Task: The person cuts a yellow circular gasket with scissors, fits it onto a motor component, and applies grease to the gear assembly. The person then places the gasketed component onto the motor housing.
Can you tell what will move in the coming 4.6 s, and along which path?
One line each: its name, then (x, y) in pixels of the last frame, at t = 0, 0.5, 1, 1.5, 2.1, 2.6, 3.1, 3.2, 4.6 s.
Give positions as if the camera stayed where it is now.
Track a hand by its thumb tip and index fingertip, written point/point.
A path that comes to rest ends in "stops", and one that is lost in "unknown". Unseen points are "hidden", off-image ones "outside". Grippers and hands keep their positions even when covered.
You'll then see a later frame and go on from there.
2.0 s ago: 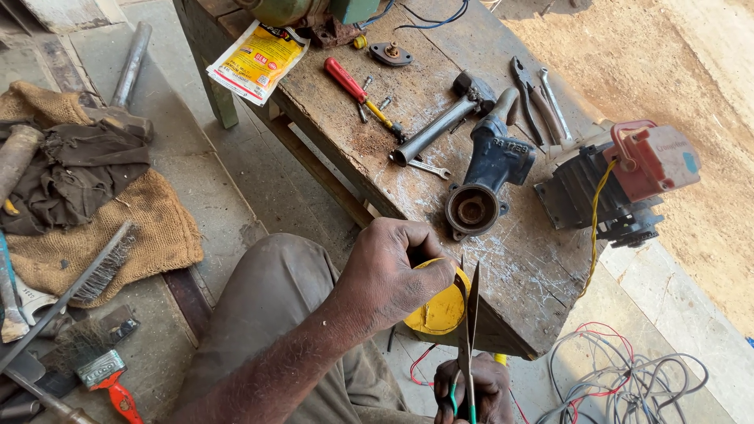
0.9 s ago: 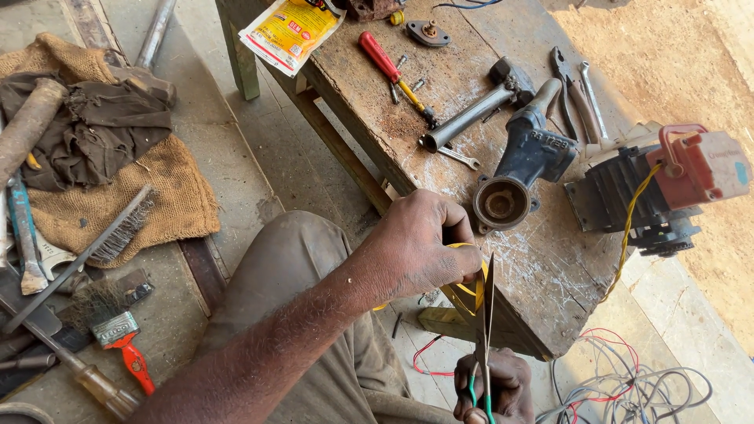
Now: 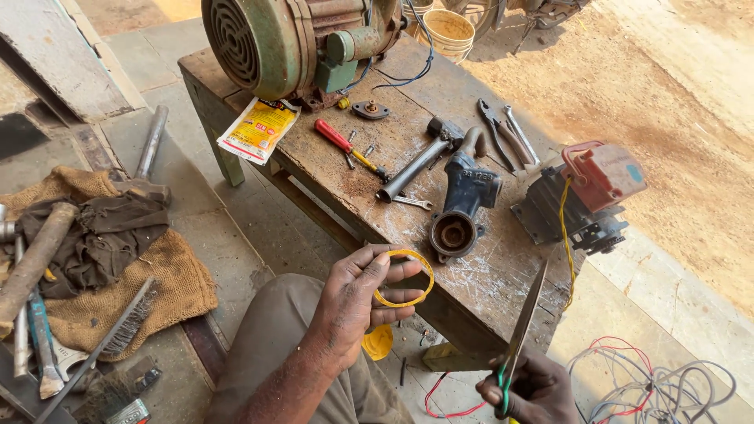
green-handled scissors: (515, 347) (542, 297) (525, 266) (524, 257) stops
yellow gasket ring: (402, 278) (423, 312) (397, 311) (421, 322) (434, 304) (457, 285) (444, 228) stops
left hand: (384, 255)/(404, 253) (403, 291)/(426, 272) (382, 289)/(401, 268) (405, 299)/(427, 286) (422, 287)/(426, 275) (413, 238)/(410, 215) (427, 217)/(428, 197) (426, 221)/(430, 201) (431, 242)/(434, 207)
right hand: (491, 388)/(498, 365) (543, 331)/(558, 327) (536, 297)/(540, 289) (460, 331)/(460, 309) (460, 311)/(454, 309) (482, 287)/(473, 286) (463, 238)/(464, 243) (462, 241)/(463, 247) (464, 249)/(472, 243)

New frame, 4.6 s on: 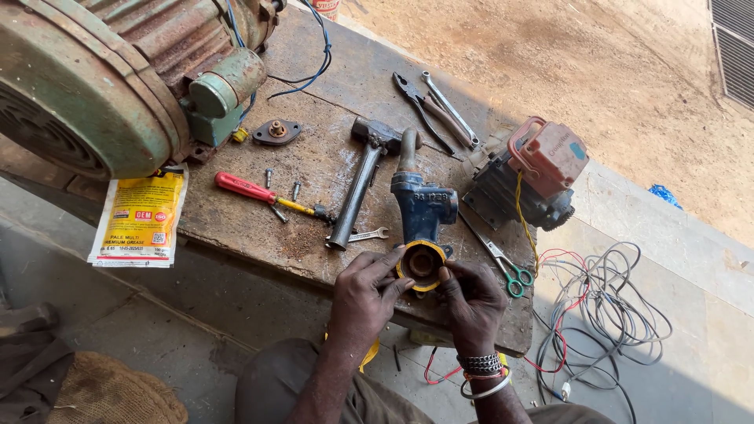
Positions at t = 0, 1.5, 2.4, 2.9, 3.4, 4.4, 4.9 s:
green-handled scissors: (495, 252) (495, 252) (495, 252) (495, 252) (514, 272) outside outside
yellow gasket ring: (421, 265) (421, 263) (420, 264) (474, 268) (582, 290) (579, 294) (585, 305)
blue pump casing: (421, 214) (421, 214) (421, 214) (421, 214) (421, 214) (421, 214) (404, 187)
left hand: (412, 284)/(402, 245) (412, 286)/(406, 245) (410, 285)/(403, 245) (397, 265)/(378, 231) (488, 263)/(502, 247) (218, 334)/(175, 313) (417, 244)/(446, 217)
right hand: (443, 274)/(448, 264) (436, 283)/(446, 262) (442, 272)/(458, 246) (488, 278)/(481, 278) (602, 299)/(588, 294) (598, 297)/(580, 293) (600, 303)/(578, 294)

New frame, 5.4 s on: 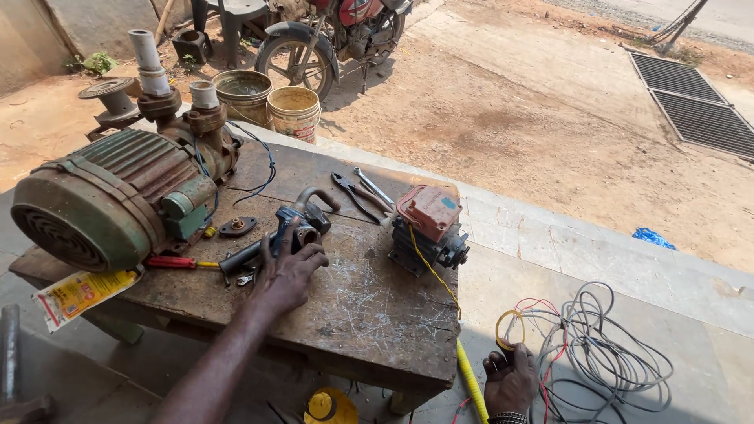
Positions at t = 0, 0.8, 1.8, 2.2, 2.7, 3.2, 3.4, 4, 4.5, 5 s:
yellow gasket ring: (510, 330) (495, 348) (504, 331) (470, 325) (430, 248) (422, 254) (400, 263) (390, 266) stops
small motor with red box: (426, 233) (426, 233) (431, 270) (412, 338) (383, 289) (385, 284) (381, 279) (381, 279) (382, 283) (381, 285)
left hand: (311, 272)/(332, 255) (400, 339)/(388, 321) (450, 270)/(429, 212) (425, 310)/(404, 260) (382, 243)/(387, 244) (370, 236)/(356, 233) (349, 232)/(352, 220) (371, 277)/(366, 250) (375, 282)/(366, 252) (372, 283)/(368, 255)
right hand: (524, 335)/(515, 332) (510, 343)/(495, 342) (517, 328)/(505, 325) (491, 332)/(475, 329) (452, 255)/(436, 256) (446, 256)/(433, 259) (429, 257)/(420, 267) (422, 258)/(417, 254) (411, 271)/(407, 257) (412, 270)/(406, 257)

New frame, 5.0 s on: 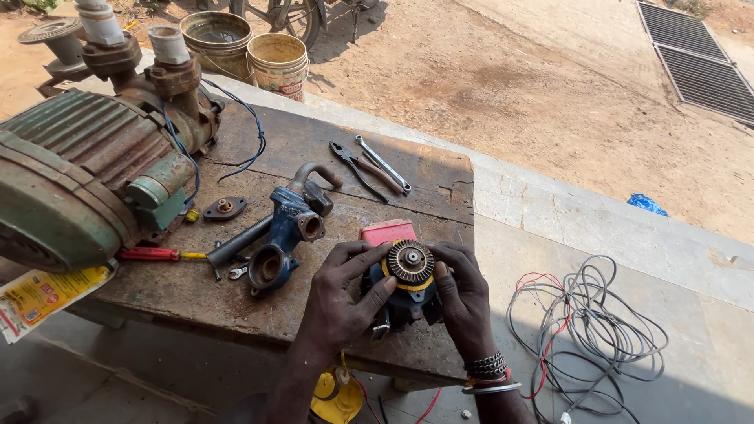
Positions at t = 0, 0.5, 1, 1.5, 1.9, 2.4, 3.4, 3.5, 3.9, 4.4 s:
left hand: (392, 284)/(386, 248) (385, 270)/(383, 253) (392, 281)/(377, 249) (396, 286)/(387, 255) (405, 288)/(402, 264) (405, 300)/(398, 267) (392, 302)/(382, 265) (391, 300)/(380, 264) (386, 297)/(372, 266) (385, 298)/(370, 265)
right hand: (436, 265)/(428, 248) (437, 266)/(431, 250) (444, 268)/(437, 256) (464, 278)/(459, 267) (471, 286)/(467, 274) (422, 310)/(434, 293) (406, 314)/(418, 302) (408, 316)/(421, 299) (415, 312)/(430, 278) (406, 313)/(426, 274)

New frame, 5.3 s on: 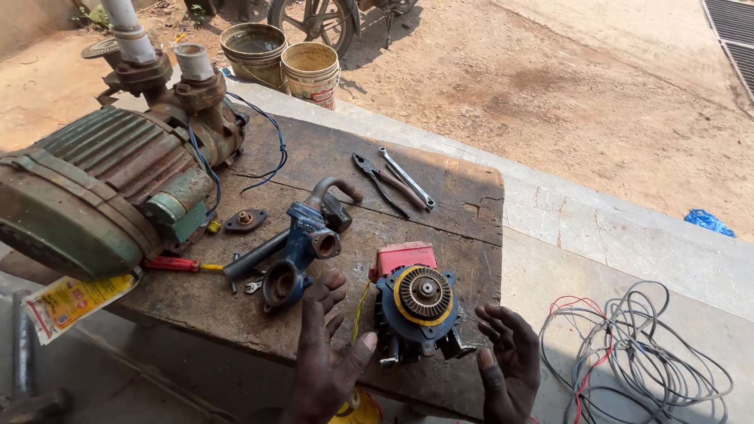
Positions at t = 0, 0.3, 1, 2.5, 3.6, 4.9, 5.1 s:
yellow grease packet: (78, 300) (78, 300) (98, 290) outside outside outside outside
left hand: (366, 335)/(329, 277) (207, 369)/(163, 341) (72, 305)/(57, 267) outside outside outside outside
right hand: (487, 348)/(507, 313) (499, 326)/(514, 301) (486, 330)/(493, 313) outside/(445, 407) outside outside/(345, 403) outside/(350, 395)

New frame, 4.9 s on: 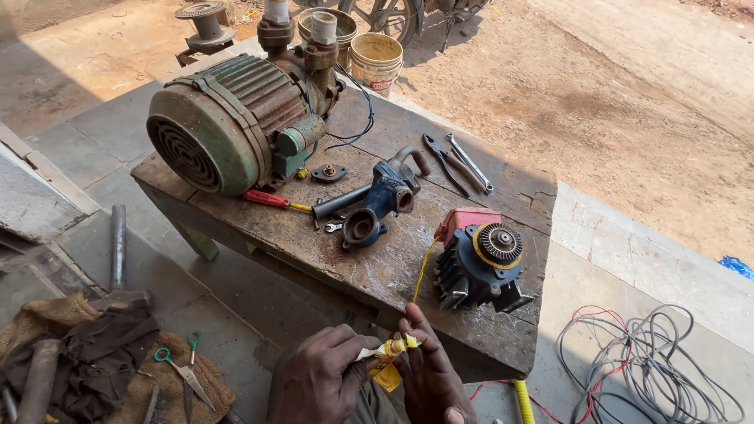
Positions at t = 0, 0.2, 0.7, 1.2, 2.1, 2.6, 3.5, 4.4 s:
yellow grease packet: (379, 356) (385, 357) (316, 348) (225, 207) (239, 210) stops
left hand: (374, 357)/(374, 341) (380, 356)/(380, 338) (309, 305)/(309, 306) (209, 206)/(189, 195) (478, 295)/(482, 214) (480, 296)/(474, 219) (503, 295)/(473, 227) (492, 310)/(467, 221)
right hand: (447, 397)/(411, 329) (436, 387)/(414, 324) (429, 341)/(428, 312) (438, 325)/(428, 301) (573, 254)/(516, 232) (546, 266)/(506, 236) (527, 295)/(521, 249) (509, 290)/(521, 245)

